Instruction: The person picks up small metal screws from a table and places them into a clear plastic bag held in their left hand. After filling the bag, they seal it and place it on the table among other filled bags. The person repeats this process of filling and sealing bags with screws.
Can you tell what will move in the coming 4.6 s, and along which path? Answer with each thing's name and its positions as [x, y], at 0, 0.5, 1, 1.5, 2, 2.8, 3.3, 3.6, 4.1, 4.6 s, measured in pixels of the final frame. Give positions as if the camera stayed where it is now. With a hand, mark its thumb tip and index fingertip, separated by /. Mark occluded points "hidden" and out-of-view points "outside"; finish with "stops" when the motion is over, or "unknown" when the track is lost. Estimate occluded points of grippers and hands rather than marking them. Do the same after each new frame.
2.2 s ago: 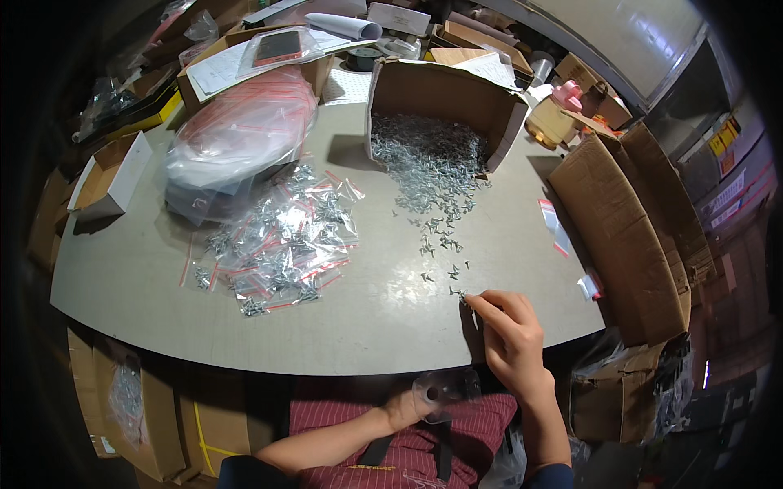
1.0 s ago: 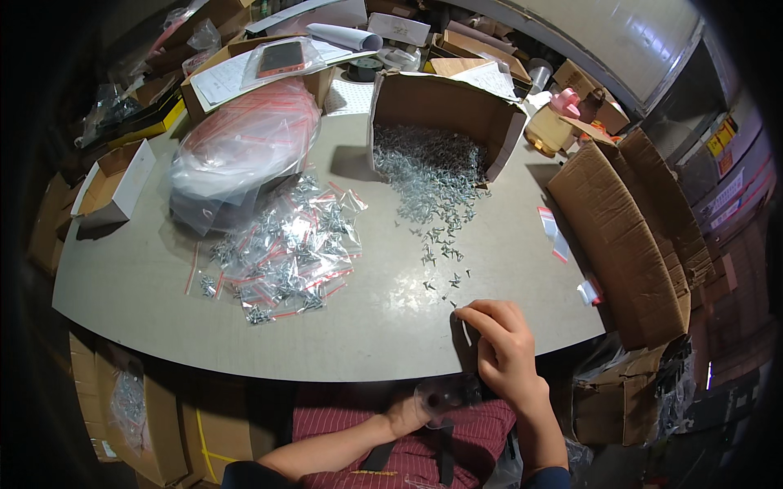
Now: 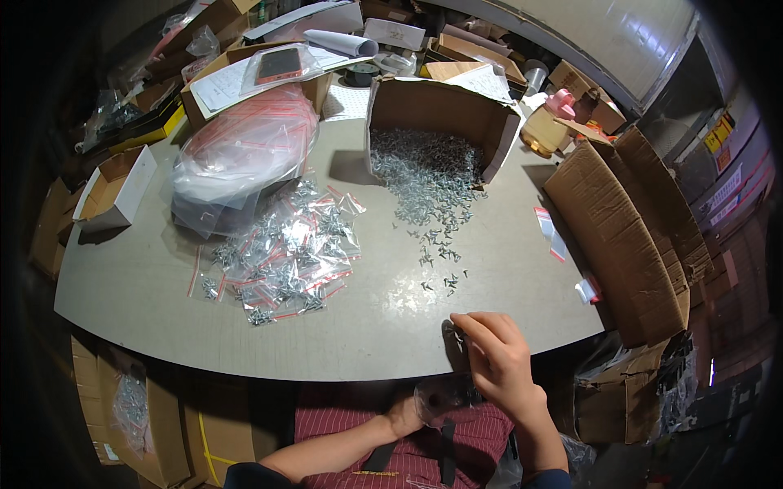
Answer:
small clear zip bag: hidden hidden hidden hidden hidden hidden [396, 459] [407, 453] [421, 445] [415, 421]
bunch of small metal screws: [458, 330] [451, 375] hidden hidden hidden hidden hidden hidden hidden hidden
bunch of small metal screws: [450, 282] [450, 282] [450, 282] [452, 284] [455, 311] [462, 413] hidden hidden hidden hidden
left hand: [449, 411]/[448, 395] [464, 407]/[458, 394] [452, 408]/[453, 385] [446, 416]/[452, 396] [451, 413]/[453, 389] [447, 399]/[457, 386] [416, 484]/[427, 444] [432, 467]/[425, 423] [409, 426]/[407, 425] [381, 401]/[383, 403]
right hand: [474, 341]/[458, 320] [478, 382]/[456, 371] [484, 315]/[472, 293] [464, 295]/[457, 286] [476, 316]/[457, 302] [491, 423]/[474, 416] [433, 472]/[418, 461] [428, 460]/[425, 449] [431, 441]/[429, 424] [444, 413]/[446, 405]

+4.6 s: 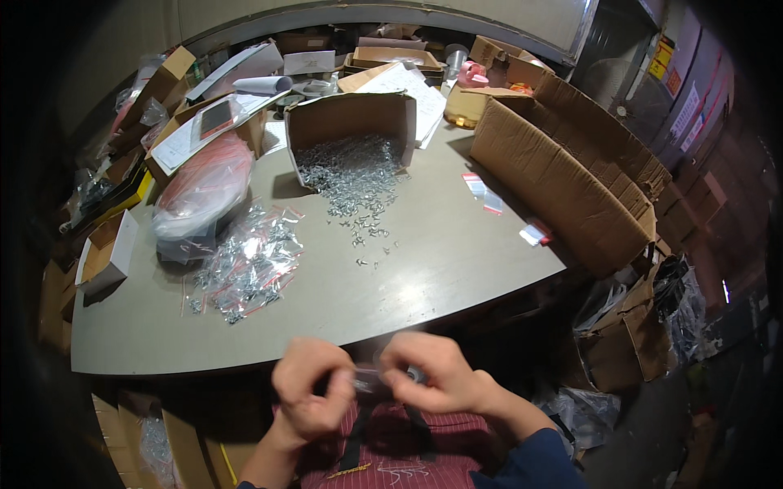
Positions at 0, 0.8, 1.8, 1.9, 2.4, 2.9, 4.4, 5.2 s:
small clear zip bag: [368, 380] [292, 270] stops
small clear zip bag: [492, 203] [492, 224] [509, 239] [510, 217] [507, 210] [408, 341] [413, 389] [399, 387]
left hand: [334, 366]/[334, 365] [340, 333]/[346, 315] [351, 358]/[359, 344] [347, 357]/[351, 344] [350, 353]/[347, 336] [400, 353]/[405, 343] [405, 387]/[391, 387] [386, 380]/[392, 357]
right hand: [396, 370]/[396, 362] [507, 210]/[506, 214] [517, 233]/[516, 232] [519, 204]/[523, 215] [509, 205]/[505, 204] [429, 354]/[419, 319] [425, 387]/[424, 346] [423, 399]/[426, 394]

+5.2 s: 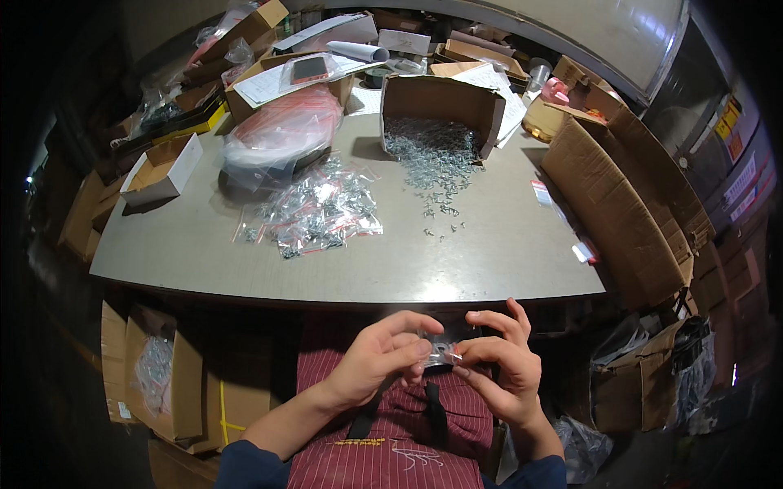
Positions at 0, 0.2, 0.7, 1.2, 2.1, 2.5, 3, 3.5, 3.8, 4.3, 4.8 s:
small clear zip bag: [440, 353] [440, 336] [383, 359] hidden hidden hidden hidden hidden hidden hidden hidden
bunch of small metal screws: hidden hidden [448, 227] [448, 241] [463, 246] [463, 249] [452, 286] hidden hidden hidden hidden
bunch of small metal screws: hidden hidden hidden hidden [448, 213] [448, 213] [448, 213] [449, 208] [447, 246] [468, 264] [468, 266]
left hand: [428, 345]/[437, 327] [411, 330]/[409, 306] [418, 365]/[388, 364] [471, 377]/[456, 370] [464, 374]/[462, 361] [462, 368]/[465, 351] [466, 366]/[469, 343] [466, 374]/[465, 358] [466, 372]/[466, 351] [466, 368]/[468, 348] [461, 372]/[461, 359]
right hand: [457, 372]/[463, 367] [467, 356]/[467, 353] [469, 290]/[462, 271] [474, 258]/[460, 243] [493, 272]/[479, 244] [489, 269]/[471, 245] [480, 297]/[457, 284] [465, 236]/[453, 213] [474, 281]/[455, 256] [491, 288]/[479, 261] [485, 272]/[456, 232]

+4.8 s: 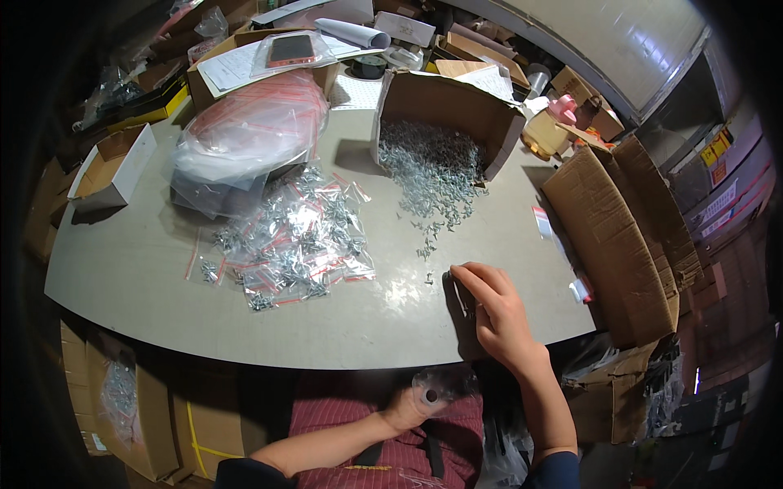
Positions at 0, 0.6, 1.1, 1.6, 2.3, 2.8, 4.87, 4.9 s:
bunch of small metal screws: [470, 314] [470, 316] [470, 316] [456, 370] hidden hidden hidden hidden
left hand: [444, 403]/[443, 388] [446, 403]/[446, 386] [450, 402]/[451, 383] [451, 402]/[453, 386] [455, 397]/[454, 387] [450, 393]/[442, 392] [419, 399]/[418, 386] [418, 397]/[418, 384]
right hand: [484, 316]/[458, 272] [496, 325]/[470, 300] [492, 330]/[477, 313] [483, 372]/[461, 366] [467, 348]/[440, 334] [490, 416]/[475, 409] [448, 380]/[447, 386] [450, 376]/[446, 380]

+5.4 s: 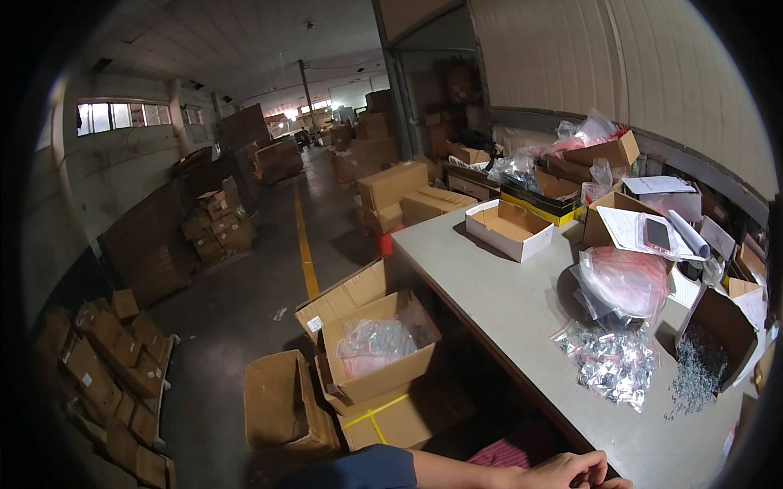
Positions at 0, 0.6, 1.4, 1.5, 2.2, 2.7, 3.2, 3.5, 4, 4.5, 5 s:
small clear zip bag: [593, 484] outside outside outside outside outside outside outside outside outside outside
left hand: outside/[597, 480] outside outside outside outside stops
right hand: outside/[607, 481] outside outside outside outside outside outside outside outside outside outside

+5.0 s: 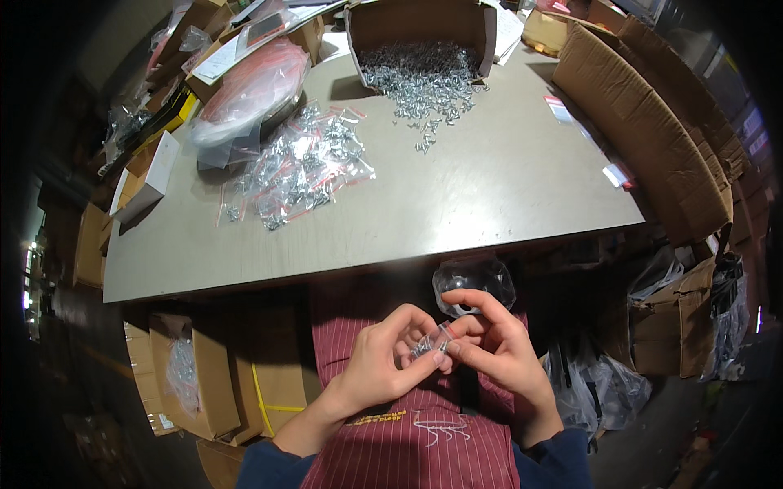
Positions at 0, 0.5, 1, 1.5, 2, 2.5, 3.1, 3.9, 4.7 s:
small clear zip bag: hidden [583, 131] [576, 136] [531, 198] [453, 349] [441, 367] [440, 377] [467, 371] [449, 357]
left hand: [440, 350]/[433, 337] [343, 207]/[333, 170] [377, 229]/[383, 212] [472, 249]/[461, 208] [459, 349]/[457, 341] [455, 366]/[453, 350] [462, 380]/[454, 376] [476, 379]/[469, 357] [458, 369]/[467, 335]
right hand: [451, 346]/[445, 299] [581, 206]/[588, 177] [580, 145]/[584, 145] [556, 213]/[539, 201] [481, 355]/[480, 337] [476, 371]/[479, 369] [468, 384]/[476, 381] [498, 357]/[502, 358] [483, 381]/[473, 360]

